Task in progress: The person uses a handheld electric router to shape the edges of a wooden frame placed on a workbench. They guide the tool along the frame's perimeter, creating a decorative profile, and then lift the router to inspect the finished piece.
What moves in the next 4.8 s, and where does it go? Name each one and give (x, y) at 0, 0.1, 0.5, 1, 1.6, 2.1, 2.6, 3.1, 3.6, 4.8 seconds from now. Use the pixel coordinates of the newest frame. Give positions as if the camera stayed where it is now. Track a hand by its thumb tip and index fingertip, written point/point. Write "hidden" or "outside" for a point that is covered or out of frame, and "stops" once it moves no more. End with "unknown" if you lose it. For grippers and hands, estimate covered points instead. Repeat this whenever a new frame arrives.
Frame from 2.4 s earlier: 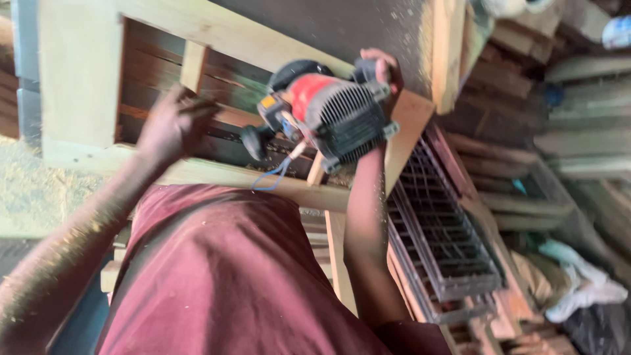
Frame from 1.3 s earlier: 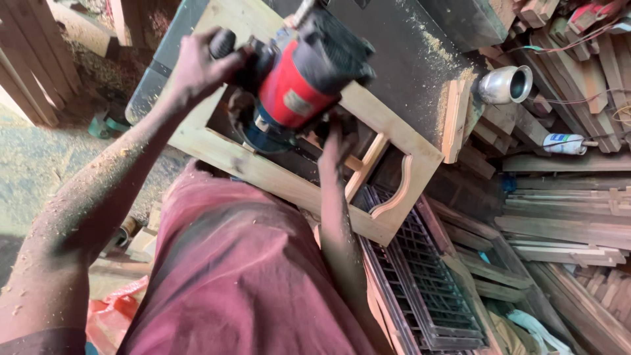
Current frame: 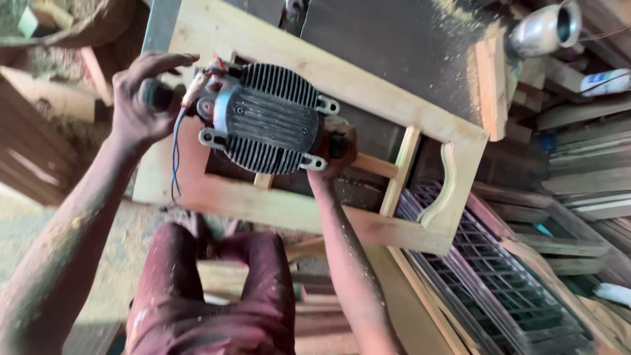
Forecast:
red and black electric router: (262, 123) (265, 113) (274, 124) (275, 136) (290, 129) (280, 129) (263, 127) (279, 142) (290, 139) (281, 154)
left hand: (192, 94)/(188, 64) (190, 98)/(193, 57) (186, 119)/(193, 64) (194, 132)/(205, 74) (199, 130)/(208, 75) (205, 137)/(202, 94) (197, 128)/(197, 114) (212, 158)/(206, 120) (220, 169)/(217, 134) (197, 181)/(189, 180)
right hand: (326, 130)/(332, 127) (327, 121)/(333, 119) (317, 133)/(322, 132) (328, 134)/(334, 136) (326, 136)/(343, 129) (329, 140)/(341, 135) (328, 144)/(335, 147) (328, 149)/(334, 153) (339, 130)/(344, 134) (331, 139)/(338, 138)

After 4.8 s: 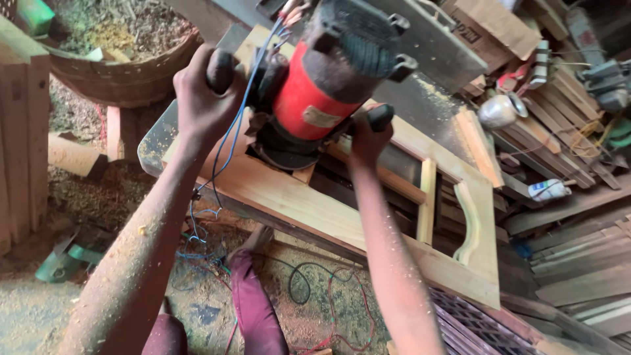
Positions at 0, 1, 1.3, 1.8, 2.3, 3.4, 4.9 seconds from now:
red and black electric router: (320, 91) (298, 110) (296, 112) (284, 120) (280, 114) (272, 95) (280, 99)
left hand: (237, 69)/(230, 63) (198, 91)/(178, 72) (202, 86)/(185, 68) (206, 96)/(189, 71) (220, 86)/(196, 51) (180, 109)/(161, 122) (182, 71)/(166, 84)
right hand: (361, 113)/(368, 113) (345, 136)/(354, 137) (345, 141)/(352, 143) (333, 167)/(339, 182) (329, 170)/(340, 171) (322, 84)/(319, 78) (333, 123)/(335, 131)

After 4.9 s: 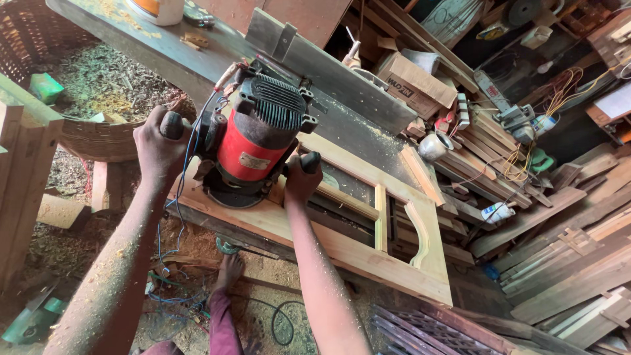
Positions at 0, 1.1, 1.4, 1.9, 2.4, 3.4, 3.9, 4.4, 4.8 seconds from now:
red and black electric router: (254, 138) (261, 125) (264, 119) (264, 118) (264, 119) (248, 142) (241, 145) stops
left hand: (184, 120)/(172, 129) (198, 107)/(185, 111) (201, 104)/(191, 103) (202, 100)/(191, 103) (201, 101)/(194, 99) (174, 124)/(159, 138) (166, 133)/(155, 141) (166, 154)/(155, 163) (163, 144)/(151, 152)
right hand: (296, 155)/(298, 161) (301, 143)/(302, 147) (302, 140)/(303, 146) (302, 138)/(303, 144) (301, 138)/(303, 143) (290, 158)/(294, 164) (286, 158)/(290, 164) (279, 140)/(280, 137) (280, 142)/(280, 140)

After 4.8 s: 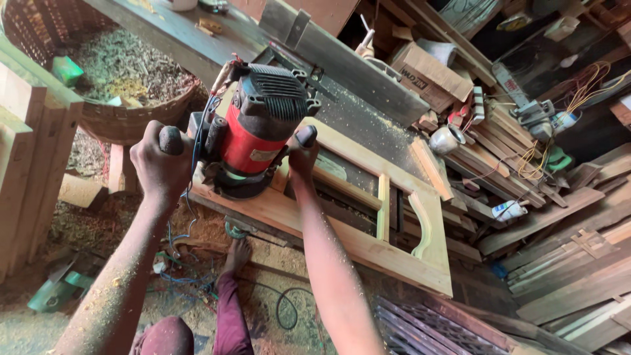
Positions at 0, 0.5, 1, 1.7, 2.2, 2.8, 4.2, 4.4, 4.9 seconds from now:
red and black electric router: (256, 132) (258, 126) (263, 120) (268, 110) (269, 107) (273, 104) (284, 90) (287, 90) (289, 86)
left hand: (182, 133)/(171, 141) (191, 118)/(178, 127) (194, 113)/(182, 121) (204, 101)/(188, 106) (206, 98)/(196, 100) (212, 93)/(204, 97) (226, 80)/(217, 84) (226, 80)/(217, 81) (231, 75)/(221, 77)
right hand: (292, 134)/(293, 133) (294, 133)/(297, 134) (298, 130)/(298, 133) (301, 127)/(303, 125) (302, 123)/(304, 125) (306, 120)/(308, 123) (315, 108)/(317, 113) (317, 107)/(318, 112) (320, 104)/(321, 108)

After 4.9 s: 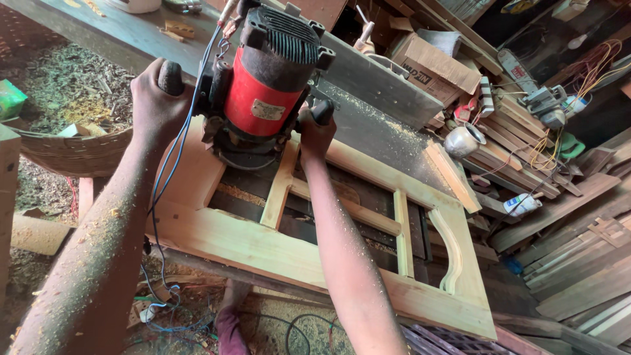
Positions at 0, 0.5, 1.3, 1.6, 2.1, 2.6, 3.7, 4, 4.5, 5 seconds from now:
red and black electric router: (265, 89) (272, 76) (272, 75) (273, 74) (271, 73) (265, 67) (261, 72) (261, 74) (254, 75) (253, 79)
left hand: (186, 82)/(172, 86) (192, 70)/(179, 75) (201, 72)/(187, 75) (201, 70)/(187, 71) (201, 65)/(186, 67) (194, 55)/(189, 55) (189, 52)/(189, 55) (187, 59)/(185, 48) (187, 55)/(180, 47) (190, 63)/(180, 61)
right hand: (306, 107)/(307, 112) (312, 99)/(313, 101) (313, 96)/(313, 97) (313, 93)/(313, 98) (311, 93)/(314, 98) (310, 97)/(315, 100) (304, 94)/(312, 99) (303, 93)/(311, 105) (300, 96)/(306, 104) (297, 107)/(302, 112)

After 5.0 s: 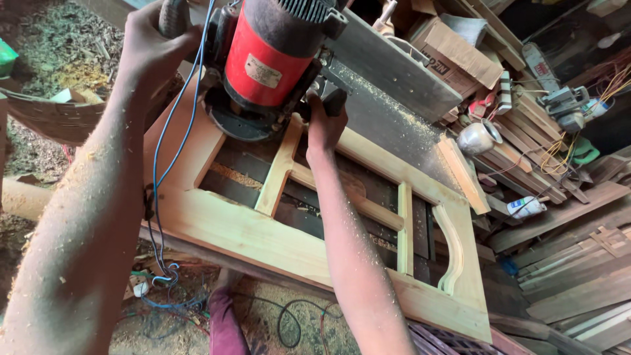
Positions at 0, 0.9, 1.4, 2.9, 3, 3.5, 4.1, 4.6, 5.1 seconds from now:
red and black electric router: (268, 57) (250, 70) (247, 79) (220, 116) (218, 118) (209, 131) (201, 146) (199, 149) (216, 146)
left hand: (199, 32)/(188, 30) (141, 9)/(155, 37) (136, 21)/(148, 51) (77, 75)/(100, 96) (71, 75)/(93, 106) (50, 94)/(78, 112) (41, 112)/(77, 128) (34, 142)/(62, 149) (86, 194)/(83, 191)
right hand: (313, 93)/(318, 99) (297, 112)/(305, 122) (293, 121)/(300, 132) (278, 151)/(283, 163) (275, 155)/(282, 164) (275, 163)/(281, 170) (270, 173)/(276, 182) (267, 169)/(275, 177) (273, 147)/(276, 149)

